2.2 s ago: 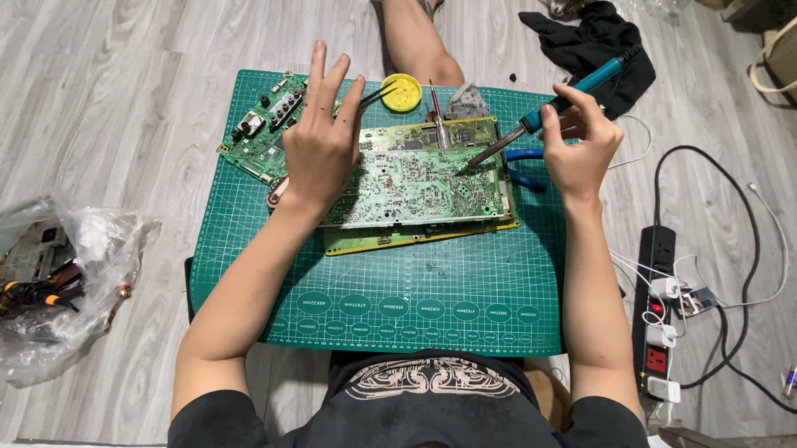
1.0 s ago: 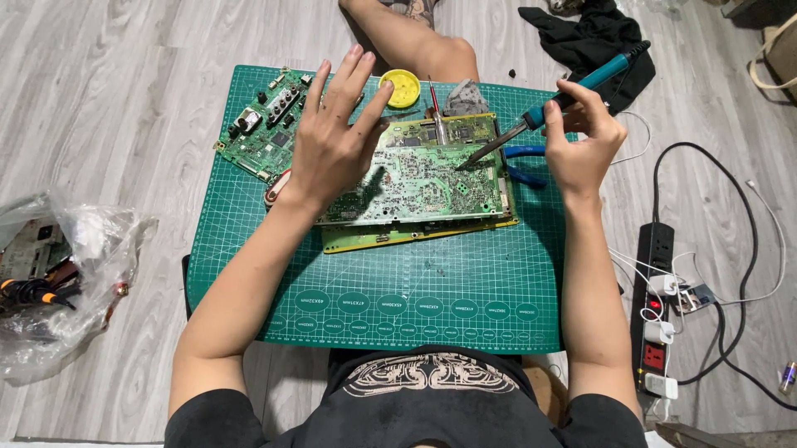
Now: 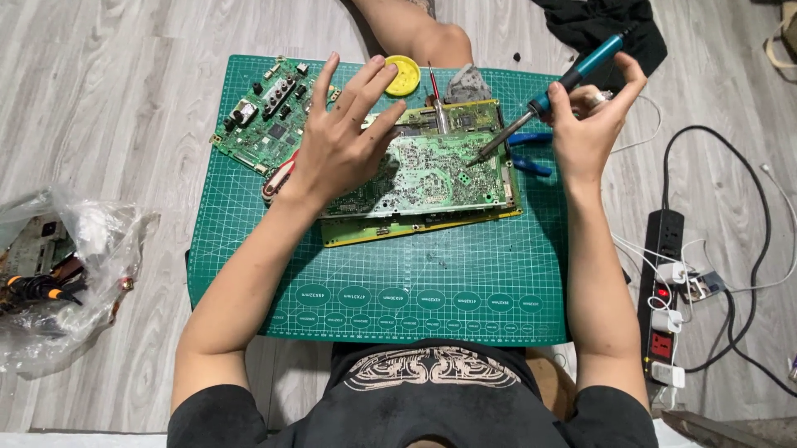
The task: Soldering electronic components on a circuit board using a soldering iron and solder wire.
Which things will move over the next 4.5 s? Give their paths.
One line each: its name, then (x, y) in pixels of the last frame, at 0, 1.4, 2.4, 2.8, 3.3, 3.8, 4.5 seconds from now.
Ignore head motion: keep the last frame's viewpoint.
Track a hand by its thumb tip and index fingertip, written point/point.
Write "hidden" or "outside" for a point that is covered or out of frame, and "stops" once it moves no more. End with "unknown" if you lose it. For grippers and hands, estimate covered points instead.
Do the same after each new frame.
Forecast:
metal tweezers: hidden (398, 116) (398, 127) (398, 133) (403, 143) (407, 152) (406, 153)
left hand: (393, 120)/(403, 102) (388, 119)/(390, 94) (395, 128)/(387, 126) (403, 126)/(386, 129) (414, 160)/(393, 150) (404, 162)/(384, 157) (396, 159)/(388, 152)
right hand: (558, 90)/(615, 58) (569, 89)/(572, 74) (565, 89)/(572, 76) (568, 91)/(574, 79) stops

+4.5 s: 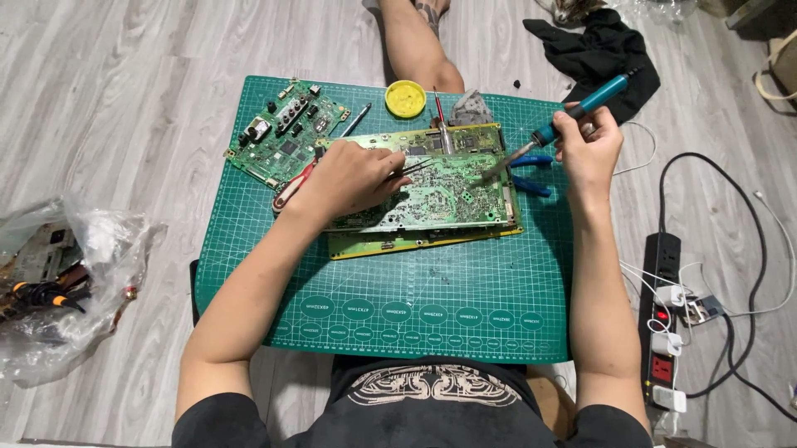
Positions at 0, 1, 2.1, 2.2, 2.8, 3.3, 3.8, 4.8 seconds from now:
metal tweezers: (408, 169) (410, 176) (417, 177) (415, 176) (416, 176) (422, 175) (414, 181) (420, 186)
left hand: (398, 175)/(391, 169) (405, 180)/(400, 171) (413, 180)/(412, 171) (412, 180)/(412, 172) (412, 179)/(411, 172) (417, 180)/(409, 174) (407, 179)/(397, 173) (409, 179)/(399, 174)

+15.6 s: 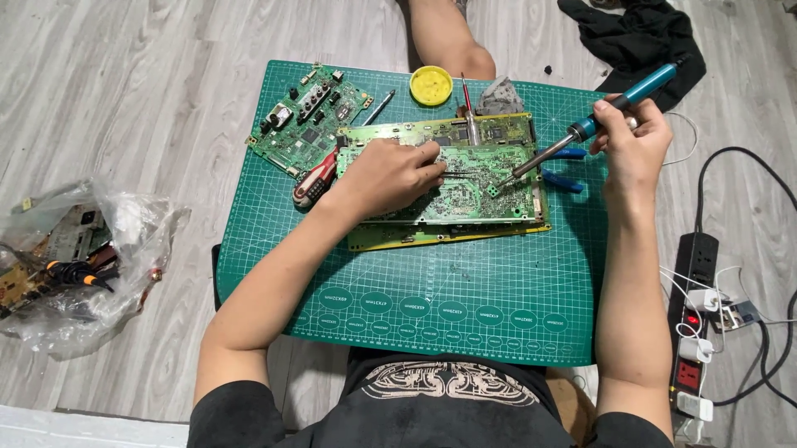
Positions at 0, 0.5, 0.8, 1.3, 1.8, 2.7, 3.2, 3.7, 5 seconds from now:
teal soldering iron: (594, 122) (594, 122) (593, 123) (586, 123) (588, 120) (592, 118) (582, 121) (582, 123) (576, 127)
right hand: (603, 105)/(607, 101) (601, 106)/(607, 102) (601, 106)/(607, 101) (593, 108)/(604, 101) (592, 105)/(603, 98) (592, 102)/(607, 94) (585, 104)/(599, 94) (585, 105)/(596, 93) (582, 113)/(589, 105)

